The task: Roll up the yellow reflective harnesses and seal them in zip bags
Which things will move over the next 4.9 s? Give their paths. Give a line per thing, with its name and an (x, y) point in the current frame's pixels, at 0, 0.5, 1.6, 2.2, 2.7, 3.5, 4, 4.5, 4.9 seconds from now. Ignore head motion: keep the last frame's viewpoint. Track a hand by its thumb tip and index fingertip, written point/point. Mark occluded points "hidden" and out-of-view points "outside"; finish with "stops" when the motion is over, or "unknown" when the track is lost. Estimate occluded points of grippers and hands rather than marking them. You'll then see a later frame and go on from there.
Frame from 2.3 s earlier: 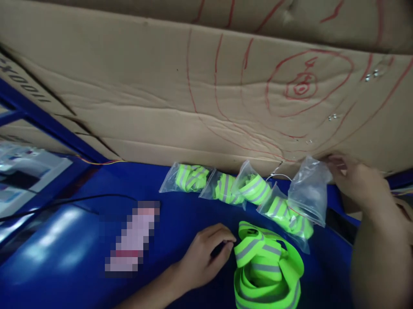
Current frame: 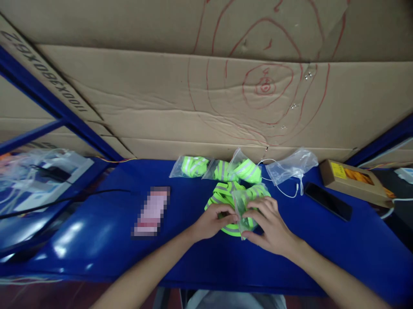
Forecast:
yellow reflective harness: (253, 203) (254, 206) (256, 205) (252, 196) (246, 220) stops
yellow reflective harness: (248, 171) (248, 171) (248, 171) (248, 171) (248, 171) (244, 170) (255, 170) (254, 191) (248, 190)
clear zip bag: (248, 208) (249, 209) (251, 205) (250, 196) (266, 198) (309, 204) stops
clear zip bag: (245, 167) (245, 167) (245, 167) (245, 167) (245, 167) (241, 167) (252, 171) (250, 193) (243, 192)
left hand: (240, 218)/(238, 223) (241, 218)/(241, 224) (228, 209)/(226, 216) (230, 211)/(232, 215) (244, 240)/(246, 221) (258, 267)/(269, 246) (257, 248)/(263, 235) (229, 212)/(227, 208) (236, 206)/(227, 205)
right hand: (242, 232)/(244, 219) (240, 225)/(248, 222) (269, 201)/(270, 211) (278, 173)/(277, 175) unknown

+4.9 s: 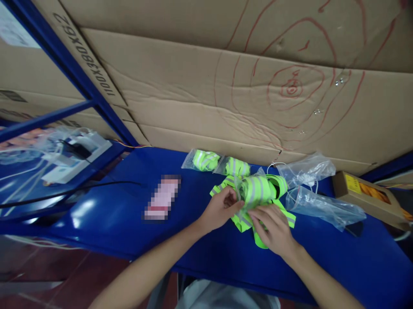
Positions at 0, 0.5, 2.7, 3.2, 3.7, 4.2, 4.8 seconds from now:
yellow reflective harness: (234, 202) (234, 202) (234, 202) (234, 202) (236, 191) (244, 182) (244, 182)
yellow reflective harness: (257, 191) (258, 194) (287, 191) stops
yellow reflective harness: (237, 167) (237, 167) (237, 167) (237, 167) (227, 155) (230, 200) (226, 198)
clear zip bag: (254, 191) (254, 197) hidden (298, 165) stops
clear zip bag: (233, 167) (233, 167) (233, 167) (233, 167) (224, 151) (235, 200) (238, 205)
left hand: (246, 203)/(236, 202) (248, 215)/(242, 215) (241, 207)/(243, 210) (219, 171)/(212, 179) (222, 149)/(217, 153) (252, 225)/(255, 229) (255, 221)/(244, 219)
right hand: (253, 217)/(246, 212) (242, 226)/(249, 220) unknown

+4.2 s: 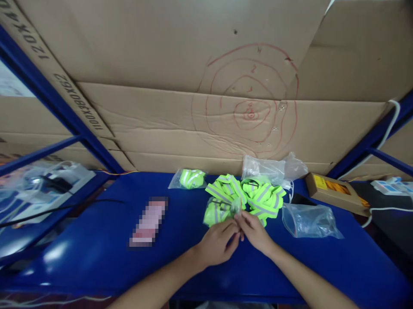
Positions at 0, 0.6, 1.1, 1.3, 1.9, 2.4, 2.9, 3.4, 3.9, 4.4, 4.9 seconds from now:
yellow reflective harness: (217, 213) (212, 212) (213, 210) (213, 212) (214, 211) (216, 214) (237, 194) (254, 188) (244, 175) (252, 161) (207, 189)
clear zip bag: (221, 212) (224, 217) (224, 216) (223, 217) (223, 214) (213, 213) (234, 194) (254, 176) (248, 168) (267, 149) (242, 146)
left hand: (237, 233)/(239, 236) (238, 228)/(229, 228) (235, 228)/(232, 231) (236, 230)/(233, 232) (228, 235)/(227, 238) (199, 198)/(197, 206) (210, 198)/(210, 200) (222, 207)/(222, 209) (225, 210)/(225, 212) (227, 212)/(227, 215) (224, 208)/(224, 210)
right hand: (236, 214)/(237, 224) (237, 215)/(237, 223) (234, 221)/(235, 224) (234, 221)/(235, 225) (233, 230)/(237, 233) (234, 216)/(229, 220) (252, 184)/(258, 188) (254, 147)/(257, 148) (251, 150)/(255, 154) (272, 138)/(274, 146) (263, 144)/(267, 150)

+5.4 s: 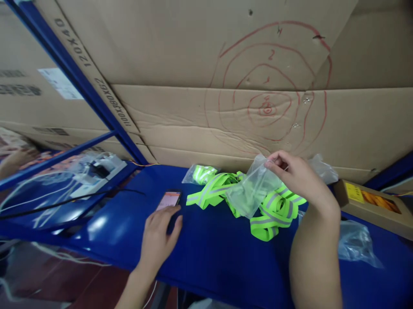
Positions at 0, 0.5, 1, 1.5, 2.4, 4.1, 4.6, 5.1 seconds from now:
yellow reflective harness: (212, 191) (212, 191) (223, 185) (223, 185) (217, 192) (217, 192) (217, 192) hidden
clear zip bag: (321, 170) (321, 170) (321, 170) (321, 170) (321, 170) hidden (214, 177) (203, 177)
clear zip bag: hidden hidden hidden (284, 178) (211, 183) (213, 177) (215, 181) (206, 180)
clear zip bag: (253, 186) (252, 187) (275, 174) (277, 176) (207, 183) (209, 176) (212, 180) (203, 179)
left hand: (182, 218)/(183, 207) (176, 208)/(173, 197) (228, 203)/(231, 182) (225, 200)/(228, 183) (224, 194)/(223, 182) (208, 179)/(211, 175) (218, 190)/(212, 177) (218, 198)/(215, 185)
right hand: (267, 164)/(268, 165) (265, 168)/(266, 168) (296, 158)/(300, 146) (288, 169)/(293, 164) (232, 171)/(225, 169) unknown

